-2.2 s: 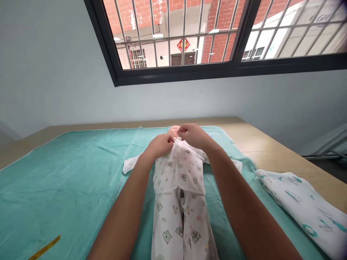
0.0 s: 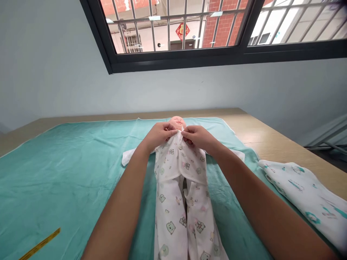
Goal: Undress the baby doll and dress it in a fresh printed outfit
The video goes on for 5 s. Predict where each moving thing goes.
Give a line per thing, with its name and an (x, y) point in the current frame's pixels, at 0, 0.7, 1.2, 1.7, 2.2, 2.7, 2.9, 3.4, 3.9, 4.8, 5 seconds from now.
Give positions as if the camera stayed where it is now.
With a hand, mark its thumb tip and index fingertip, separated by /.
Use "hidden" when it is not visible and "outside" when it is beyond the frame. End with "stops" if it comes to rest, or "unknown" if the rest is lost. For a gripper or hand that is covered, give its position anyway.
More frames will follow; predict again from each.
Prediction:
left hand: (180, 131)/(175, 136) (177, 152)/(174, 153) (183, 153)/(176, 155) (180, 152)/(171, 153) (179, 148)/(172, 150) (178, 149)/(174, 150) stops
right hand: (182, 134)/(186, 139) (181, 151)/(190, 156) (180, 147)/(186, 155) (181, 146)/(184, 151) (183, 146)/(185, 149) (180, 151)/(191, 155) (183, 151)/(190, 154) (184, 148)/(187, 155) (183, 147)/(185, 152) stops

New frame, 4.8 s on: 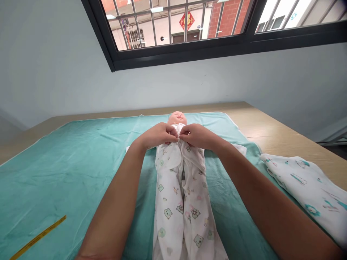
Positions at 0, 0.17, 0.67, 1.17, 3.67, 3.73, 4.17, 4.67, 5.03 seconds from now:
white printed baby shirt: (179, 148) (179, 148) (178, 142) (154, 150) (149, 150) (149, 150) (150, 143) (150, 143) (193, 144)
right hand: (183, 139)/(184, 143) (183, 140)/(185, 144) (180, 153)/(183, 151) (201, 147)/(199, 145) (151, 131)/(153, 131) (147, 130)/(150, 132) (168, 120)/(167, 123) (195, 167)/(195, 153) (196, 172)/(208, 175)

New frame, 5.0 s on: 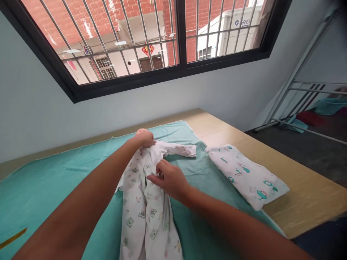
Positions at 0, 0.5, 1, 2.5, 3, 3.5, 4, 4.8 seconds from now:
white printed baby shirt: (157, 153) (167, 154) (170, 164) (172, 151) stops
left hand: (156, 142)/(152, 143) (168, 136)/(166, 138) (176, 148)/(174, 148) (110, 183)/(122, 168) (126, 176)/(124, 165) (122, 175)/(124, 167) (121, 176)/(126, 169) (123, 176)/(127, 168)
right hand: (150, 177)/(160, 176) (177, 153)/(176, 149) (178, 151)/(174, 152) (176, 161)/(163, 158) (171, 171)/(168, 157) (167, 164)/(167, 160) (157, 166)/(163, 173) (158, 168)/(167, 175)

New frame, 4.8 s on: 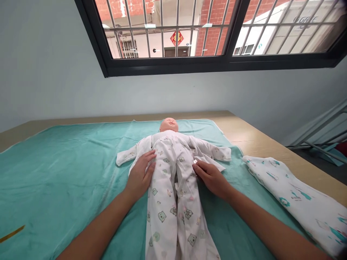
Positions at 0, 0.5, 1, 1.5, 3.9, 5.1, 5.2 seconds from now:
white printed baby shirt: (202, 151) (202, 151) (148, 155) (149, 153) (146, 159) stops
left hand: (153, 163)/(157, 156) (143, 156)/(143, 149) (131, 156)/(128, 151) (127, 149)/(124, 143) (134, 156)/(132, 149) (125, 154)/(130, 156) (125, 154)/(130, 157)
right hand: (193, 164)/(201, 175) (192, 153)/(193, 159) unknown

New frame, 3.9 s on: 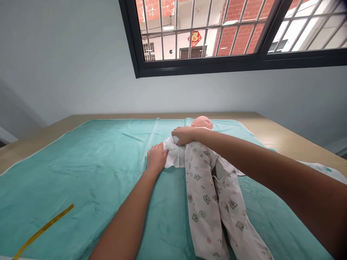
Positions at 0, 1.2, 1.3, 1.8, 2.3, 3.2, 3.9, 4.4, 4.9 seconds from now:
baby doll in printed pants: (203, 155) (208, 153) (208, 153) (205, 153) (201, 157) (207, 150) (207, 150) (207, 150) (214, 154)
white printed baby shirt: (175, 155) (178, 152) (177, 153) (176, 152) (176, 156) (238, 158) (238, 158) (235, 157) (234, 159)
left hand: (167, 150)/(164, 144) (160, 148)/(163, 150) (160, 148)/(163, 151) (161, 148)/(164, 151) (166, 148)/(165, 149) (181, 158)/(183, 153) (191, 132)/(190, 131) (221, 140)/(217, 141) (232, 140)/(226, 144)

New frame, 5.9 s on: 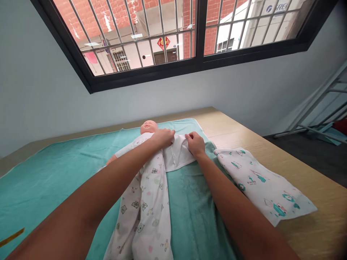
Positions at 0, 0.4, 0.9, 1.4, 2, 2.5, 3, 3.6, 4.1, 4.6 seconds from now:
baby doll in printed pants: (151, 160) (146, 157) (141, 156) (141, 157) (149, 166) (147, 163) (146, 165) (146, 167) (143, 154) (143, 154)
white printed baby shirt: (177, 153) (173, 152) (171, 151) (171, 151) (173, 155) (173, 153) (172, 152) (170, 158) (165, 159) (165, 159)
left hand: (170, 142)/(171, 137) (164, 140)/(162, 139) (159, 140)/(154, 137) (157, 140)/(155, 138) (174, 147)/(175, 146) (172, 146)/(170, 146) unknown
right hand: (187, 135)/(187, 138) (188, 135)/(188, 139) (188, 136)/(188, 139) (187, 138)/(187, 141) (176, 140)/(176, 142) (182, 140)/(182, 142) (183, 140)/(183, 142) (178, 143)/(177, 140) (187, 136)/(186, 134) (167, 150)/(168, 141)

